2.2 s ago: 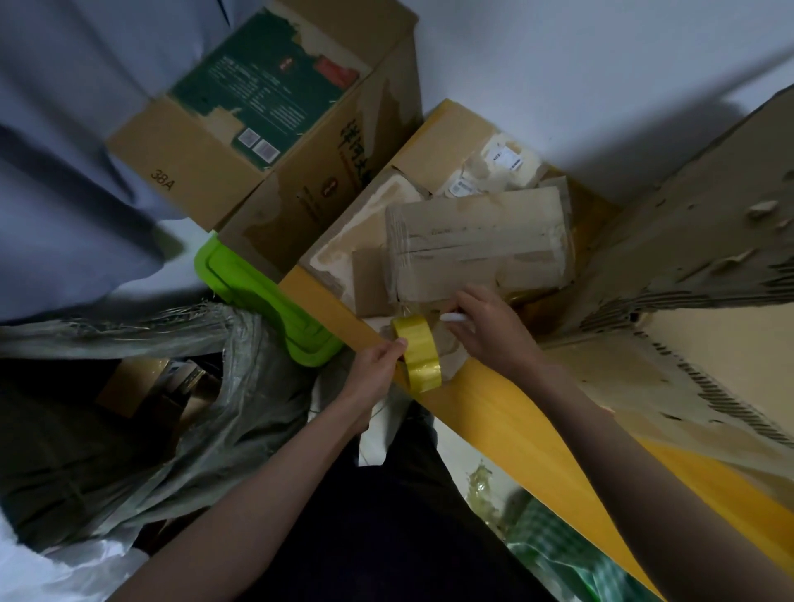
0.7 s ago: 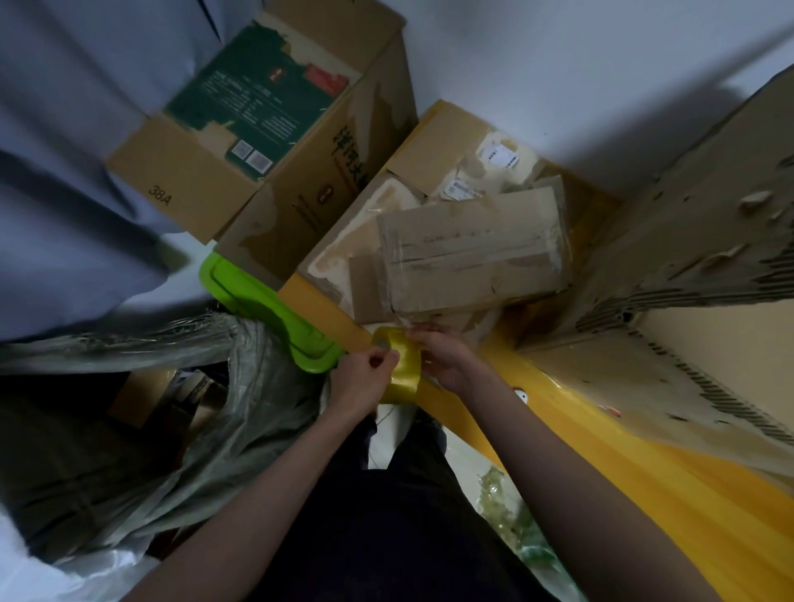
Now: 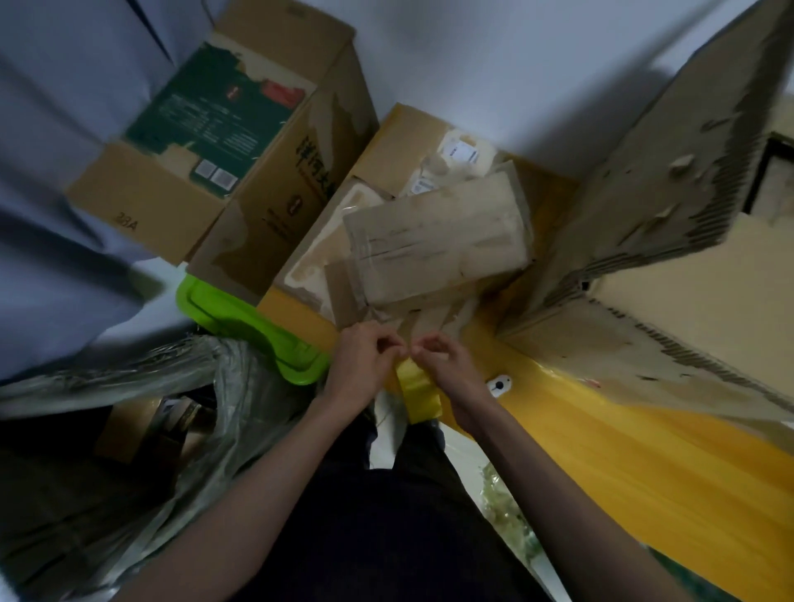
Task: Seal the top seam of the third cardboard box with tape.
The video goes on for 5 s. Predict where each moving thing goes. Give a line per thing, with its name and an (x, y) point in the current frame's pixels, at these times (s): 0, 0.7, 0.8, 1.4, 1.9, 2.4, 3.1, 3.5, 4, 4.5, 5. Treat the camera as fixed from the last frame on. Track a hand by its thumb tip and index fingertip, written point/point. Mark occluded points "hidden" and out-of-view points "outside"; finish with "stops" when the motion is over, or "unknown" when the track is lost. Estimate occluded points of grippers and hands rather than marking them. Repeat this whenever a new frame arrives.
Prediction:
yellow tape roll: (418, 390) (524, 408) (536, 425) (578, 415) (562, 413) stops
small cardboard box marked 6: (439, 242) (439, 242) (439, 242) (439, 242) (438, 238) (426, 228) (419, 256) (421, 247) (423, 250) (408, 229) (407, 237)
left hand: (405, 347)/(405, 348) (514, 366)/(515, 362) (528, 383)/(518, 358) (466, 338)/(468, 336) (417, 288)/(437, 239) (450, 262)/(451, 240) (512, 227)/(521, 227) (489, 201)/(493, 189) (486, 191)/(497, 175) (497, 267)/(524, 232) (348, 234)/(331, 196)
right hand: (409, 352)/(411, 340) (526, 394)/(534, 395) (537, 409)/(549, 411) (554, 452)/(555, 415) (485, 320)/(484, 315) (490, 263)/(512, 247) (508, 241)/(513, 244) (507, 249)/(505, 252) (518, 266)/(512, 255) (517, 257)/(515, 255) (430, 258)/(455, 213)

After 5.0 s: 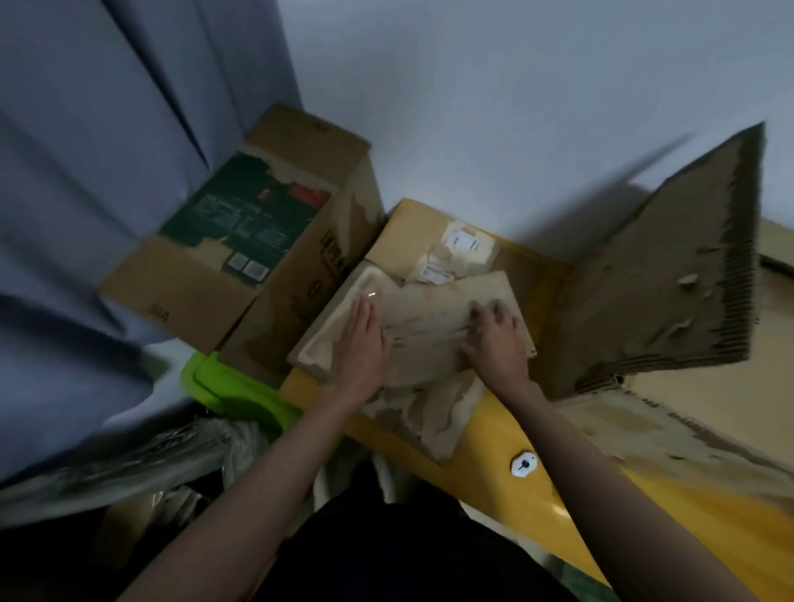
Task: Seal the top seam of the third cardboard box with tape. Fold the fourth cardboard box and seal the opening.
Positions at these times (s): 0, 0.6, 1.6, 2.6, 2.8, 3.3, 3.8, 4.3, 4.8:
small cardboard box marked 6: (440, 329) (440, 330) (439, 332) (436, 337) (434, 322) (410, 312) (407, 357) (450, 415) (635, 551)
left hand: (385, 327)/(367, 293) (372, 321)/(360, 295) (392, 400)/(384, 387) (407, 336)/(359, 322) (389, 292)/(364, 290) (307, 298)/(320, 301) (343, 335)/(337, 311) (394, 422)/(374, 359) (603, 579)/(596, 479)
right hand: (459, 345)/(479, 304) (492, 337)/(498, 304) (492, 342)/(499, 305) (479, 326)/(522, 307) (491, 299)/(513, 301) (518, 336)/(500, 325) (449, 391)/(486, 361) (502, 465)/(557, 452) outside

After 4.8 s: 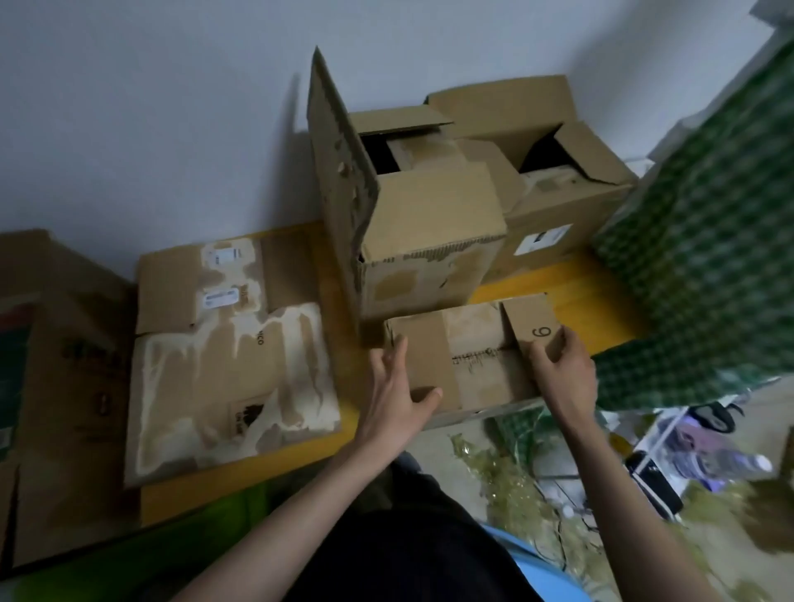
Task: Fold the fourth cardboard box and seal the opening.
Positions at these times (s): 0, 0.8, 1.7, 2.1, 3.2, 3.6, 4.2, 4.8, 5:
small cardboard box marked 6: (474, 357) (561, 285) (491, 300) stops
cardboard box with torn white patches: (230, 348) (230, 348) (230, 348) (230, 348) (220, 341) (206, 308) (193, 321) (214, 314) (221, 313)
left hand: (440, 382)/(400, 331) (548, 342)/(521, 288) (355, 389)/(326, 366) (271, 410)/(243, 399) (225, 361)/(228, 383) (88, 303)/(107, 315) (66, 395)/(75, 391) (113, 308)/(117, 301) (145, 271)/(148, 244)
right hand: (534, 339)/(560, 326) (594, 297)/(622, 288) (426, 367)/(421, 344) (333, 382)/(333, 367) (286, 350)/(283, 352) (289, 283)/(284, 282) (312, 268)/(311, 260) (299, 251)/(301, 246) (305, 240)/(303, 238)

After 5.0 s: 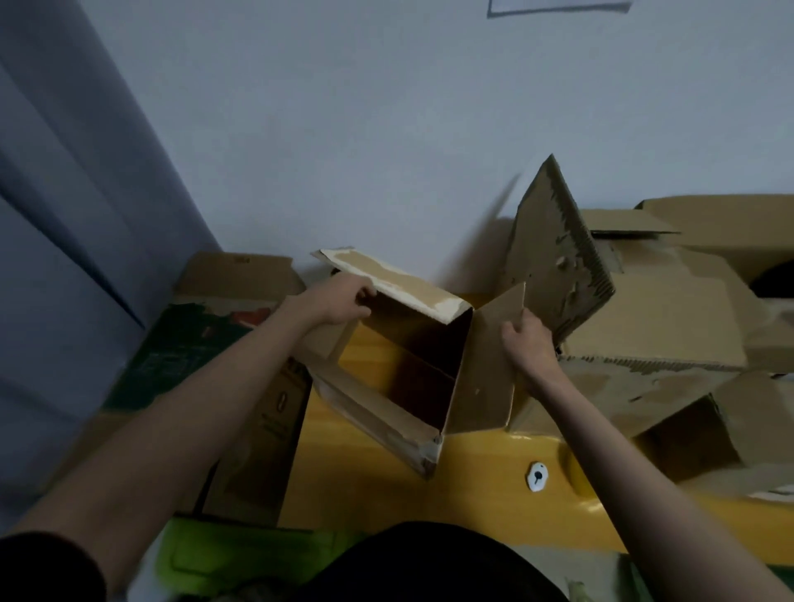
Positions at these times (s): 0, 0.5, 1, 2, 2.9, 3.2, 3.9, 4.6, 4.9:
cardboard box with torn white patches: (403, 360) (389, 329) (377, 343) (390, 345) (367, 330) (370, 327) (379, 327) (385, 389) (399, 397)
left hand: (368, 310)/(374, 290) (389, 267)/(405, 229) (336, 281)/(336, 265) (363, 305)/(370, 302) (348, 286)/(341, 290) (299, 373)/(336, 337) (350, 315)/(310, 275) (352, 396)/(301, 362) (368, 405)/(317, 367)
right hand: (508, 319)/(503, 315) (443, 297)/(455, 308) (448, 297)/(475, 287) (482, 253)/(488, 261) (469, 283)/(454, 282) (442, 296)/(451, 287) (441, 306)/(464, 298) (456, 367)/(452, 355) (464, 371)/(465, 369)

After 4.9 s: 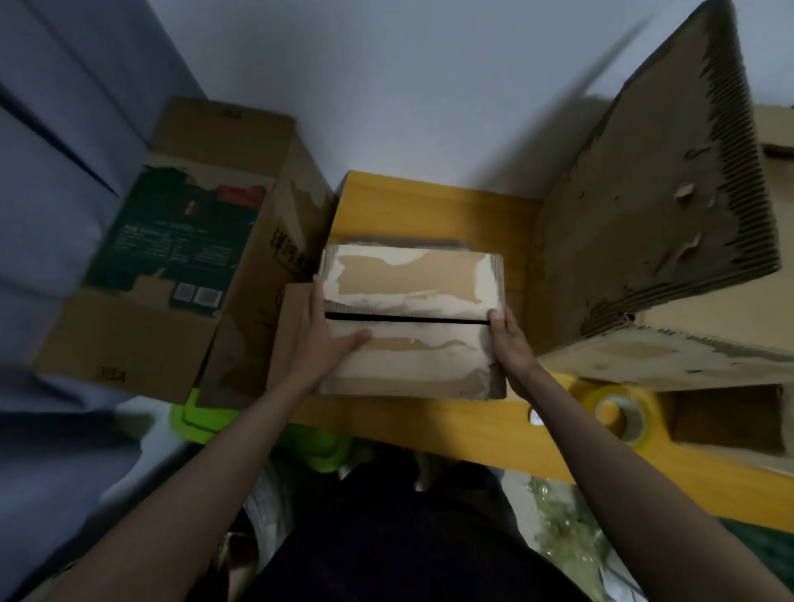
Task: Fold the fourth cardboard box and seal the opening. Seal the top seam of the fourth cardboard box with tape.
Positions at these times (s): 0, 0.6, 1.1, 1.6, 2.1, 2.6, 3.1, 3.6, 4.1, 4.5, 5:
yellow tape roll: (615, 416) (621, 417) (591, 417) (501, 382) (450, 365) (445, 368) (441, 380) (419, 319) (404, 311) (400, 305) (397, 304)
left hand: (373, 330)/(317, 277) (399, 333)/(391, 301) (449, 340)/(451, 314) (479, 361)/(482, 332) (439, 374)/(439, 345) (432, 361)/(429, 357) (348, 318)/(354, 318) (293, 308)/(293, 311) (302, 313)/(298, 320) (307, 309)/(311, 314) (315, 315)/(299, 302)
right hand: (492, 304)/(491, 297) (610, 458)/(617, 423) (599, 446)/(601, 421) (512, 411)/(505, 396) (462, 389)/(458, 376) (454, 384)/(448, 371) (446, 345)/(449, 365) (385, 299)/(418, 301) (373, 297)/(405, 296) (374, 300)/(402, 297) (373, 319)/(400, 293)

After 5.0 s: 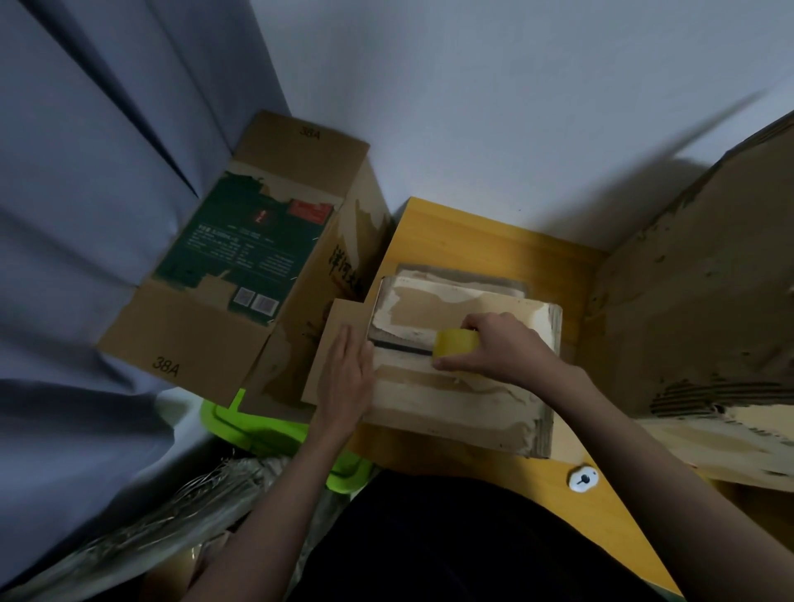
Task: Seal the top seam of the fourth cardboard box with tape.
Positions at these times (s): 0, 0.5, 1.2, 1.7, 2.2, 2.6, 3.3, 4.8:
yellow tape roll: (458, 348) (461, 354) (550, 374) (561, 381) (541, 418) (549, 422) (596, 443) (577, 449)
cardboard box with torn white patches: (453, 364) (455, 366) (456, 364) (456, 365) (447, 383) (445, 386) (453, 392) (442, 386)
left hand: (369, 342)/(352, 324) (412, 364)/(384, 317) (414, 367)/(388, 319) (413, 366)/(388, 320) (397, 375)/(385, 326) (397, 378)/(384, 328) (403, 397)/(395, 344) (533, 463)/(550, 398)
right hand: (432, 360)/(459, 334) (474, 380)/(461, 330) (572, 400)/(577, 360) (574, 391)/(590, 380) (553, 440)/(571, 420) (569, 441)/(585, 431) (624, 469)/(635, 432) (596, 477)/(610, 434)

